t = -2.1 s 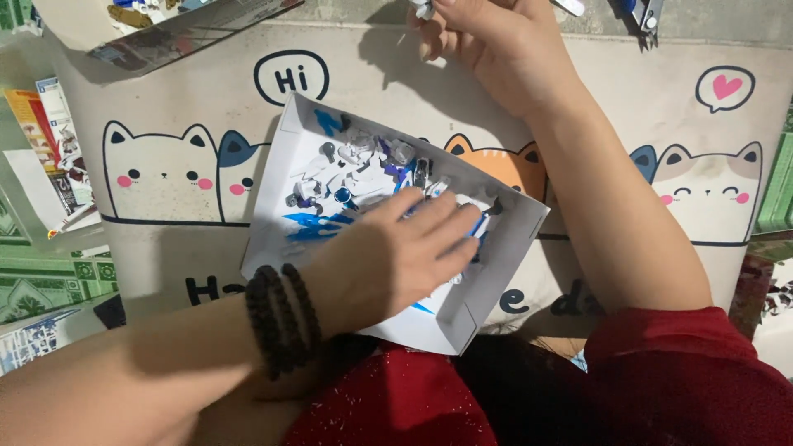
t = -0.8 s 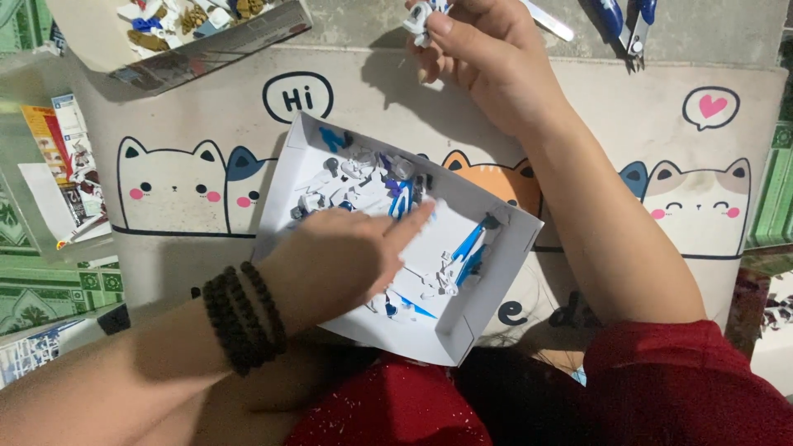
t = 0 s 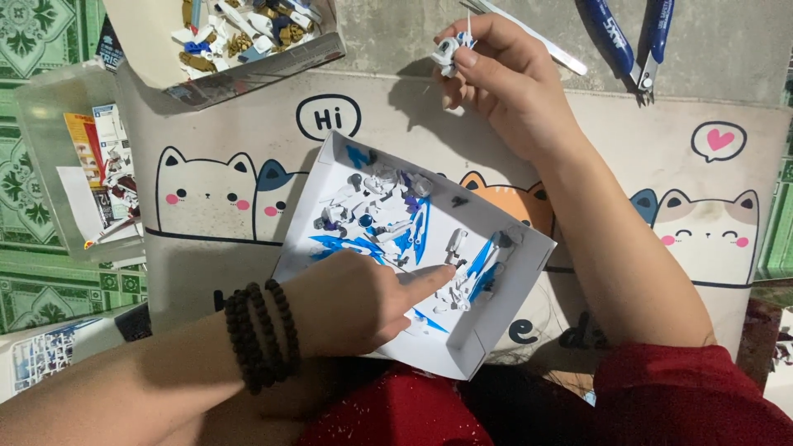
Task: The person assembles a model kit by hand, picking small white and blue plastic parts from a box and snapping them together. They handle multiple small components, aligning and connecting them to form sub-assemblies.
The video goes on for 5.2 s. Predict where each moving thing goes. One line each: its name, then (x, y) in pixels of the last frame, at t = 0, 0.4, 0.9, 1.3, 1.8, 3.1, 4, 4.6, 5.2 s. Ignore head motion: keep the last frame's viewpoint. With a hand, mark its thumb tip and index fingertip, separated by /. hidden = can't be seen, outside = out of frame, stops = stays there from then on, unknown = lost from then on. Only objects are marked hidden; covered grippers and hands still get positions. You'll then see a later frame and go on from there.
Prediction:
left hand: (408, 313)/(448, 266) (399, 281)/(431, 223) (376, 272)/(375, 191) (344, 230)/(365, 176) (319, 234)/(321, 233) (311, 209)/(315, 208) (335, 227)/(339, 228) (337, 218)/(339, 223) (351, 219)/(354, 229)

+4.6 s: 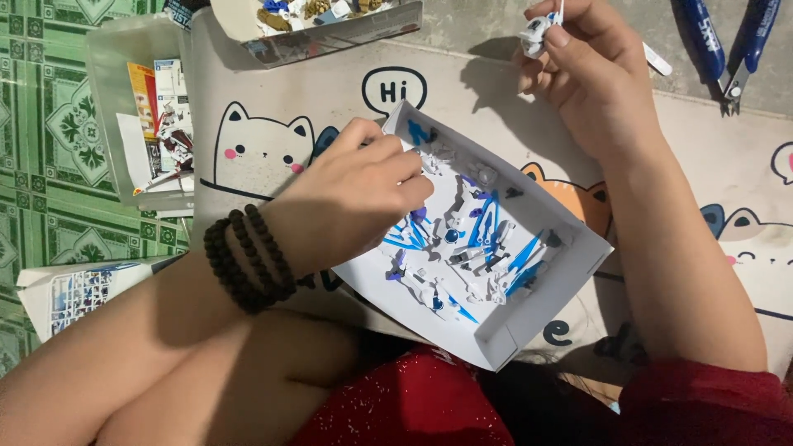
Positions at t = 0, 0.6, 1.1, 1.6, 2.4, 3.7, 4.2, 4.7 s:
small white and blue model head: (539, 33) (534, 36) (534, 34) (583, 62) (456, 418) (443, 423) (496, 430) (474, 431)
left hand: (403, 192)/(404, 198) (414, 195)/(415, 206) (406, 199)/(422, 200) (455, 170)/(476, 69) unknown
right hand: (556, 37)/(538, 15) (551, 41)/(537, 20) (554, 39)/(541, 21) (611, 69)/(580, 35) (472, 422)/(448, 345) (476, 437)/(461, 399) (534, 379)/(471, 328) (492, 354)/(461, 346)

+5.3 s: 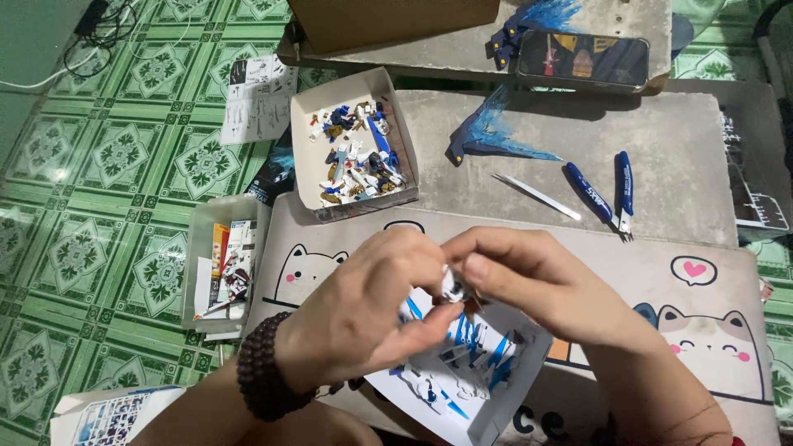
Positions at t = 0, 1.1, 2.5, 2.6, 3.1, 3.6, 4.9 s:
small white and blue model head: (451, 286) (436, 280) (442, 257) (439, 255) (437, 267) (439, 275) (453, 314)
left hand: (455, 311)/(439, 289) (446, 308)/(445, 258) (433, 280)/(446, 267) (432, 279)/(448, 249) (437, 284)/(433, 240) (448, 283)/(433, 248) (435, 318)/(442, 288)
right hand: (470, 267)/(436, 272) (476, 299)/(460, 268) (452, 291)/(441, 241) (448, 283)/(438, 236) (457, 291)/(442, 248) (463, 303)/(434, 249) (467, 351)/(469, 316)

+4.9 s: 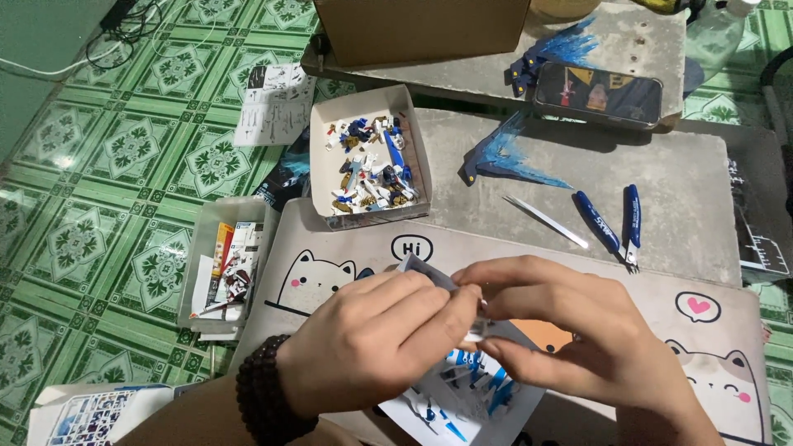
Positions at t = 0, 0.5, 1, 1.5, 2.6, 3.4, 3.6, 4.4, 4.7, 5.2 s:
small white and blue model head: (477, 325) (470, 338) (472, 337) (467, 329) (462, 310) (455, 318) (454, 318) (502, 215) (500, 245) (492, 242)
left hand: (460, 327)/(470, 298) (465, 343)/(463, 313) (460, 333)/(456, 313) (467, 327)/(453, 305) (459, 314)/(451, 272) (442, 333)/(468, 275) (442, 332)/(469, 274) (390, 308)/(406, 303) (399, 332)/(402, 328) (394, 312)/(411, 296)
right hand: (488, 362)/(493, 328) (488, 403)/(497, 349) (483, 359)/(490, 319) (477, 349)/(480, 306) (475, 334)/(475, 292) (462, 352)/(471, 308) (460, 349)/(470, 310) (502, 231)/(505, 208) (499, 257)/(500, 238) (491, 253)/(491, 234)

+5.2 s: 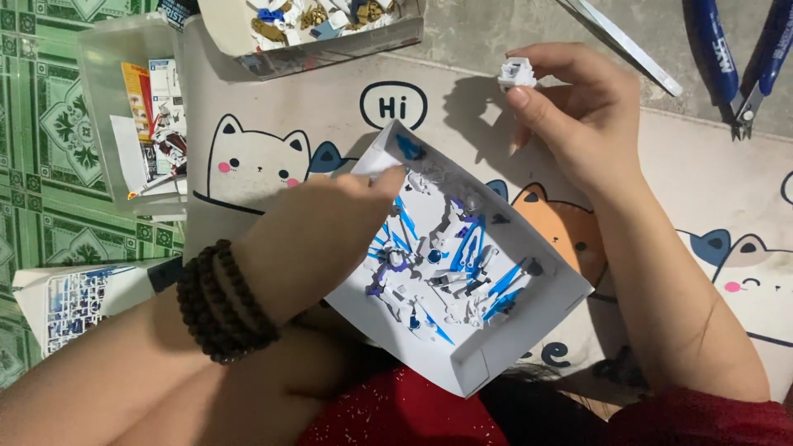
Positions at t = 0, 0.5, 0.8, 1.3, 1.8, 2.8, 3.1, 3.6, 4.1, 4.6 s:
small white and blue model head: (517, 74) (522, 63) (521, 53) (525, 57) (541, 50) (551, 77) (555, 73) (568, 64) (551, 71) hidden
left hand: (359, 207)/(381, 178) (373, 254)/(396, 208) (334, 295)/(308, 292) outside/(369, 395) (403, 394)/(403, 365) (464, 271)/(488, 243) (455, 235)/(464, 226) (497, 221)/(495, 210) (481, 228)/(496, 220) (496, 267)/(500, 251)
right hand: (512, 98)/(515, 58) (517, 86)/(521, 50) (516, 81)/(536, 41) (520, 79)/(539, 47) (529, 73)/(549, 35) (552, 98)/(538, 63) (552, 94)/(544, 54) (562, 86)/(558, 54) (555, 84)/(552, 68) (557, 80)/(540, 77)

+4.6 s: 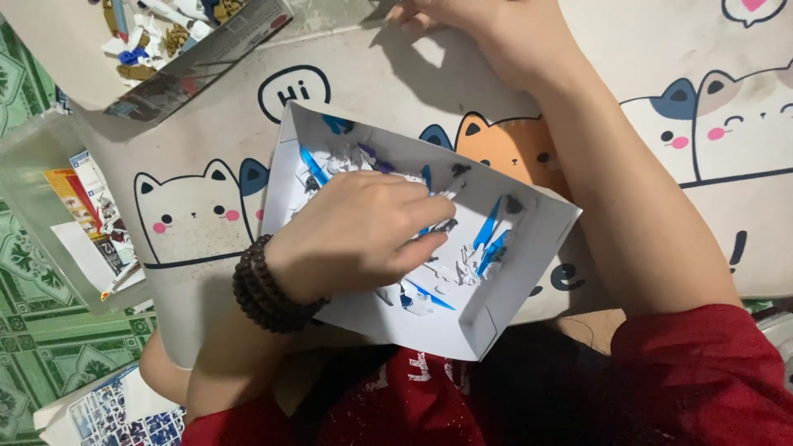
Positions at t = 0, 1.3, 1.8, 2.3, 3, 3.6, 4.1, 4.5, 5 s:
small white and blue model head: hidden hidden hidden hidden (406, 134) (444, 85) (470, 46) (446, 13) (453, 22)
white cardboard box of white and blue parts: (416, 232) (416, 232) (416, 232) (399, 254) (399, 290) (425, 246) (454, 238) (462, 245) (462, 245)
partly assembled white model body: hidden hidden hidden (405, 191) (299, 209) (244, 227) (260, 148) (259, 170) (259, 170)
left hand: (437, 234)/(436, 215) (417, 174)/(422, 159) (401, 288)/(405, 266) (393, 220)/(410, 189) (354, 238)/(334, 204) (309, 235)/(313, 178) (280, 154)/(248, 103) (253, 112)/(243, 137) (193, 90)/(244, 111)
right hand: outside/(406, 1) (403, 21)/(394, 22) (434, 34)/(424, 37) (426, 8)/(420, 14) (419, 227)/(389, 155) (421, 135)/(405, 101) (471, 51)/(440, 48) (466, 34)/outside (478, 27)/(434, 5)

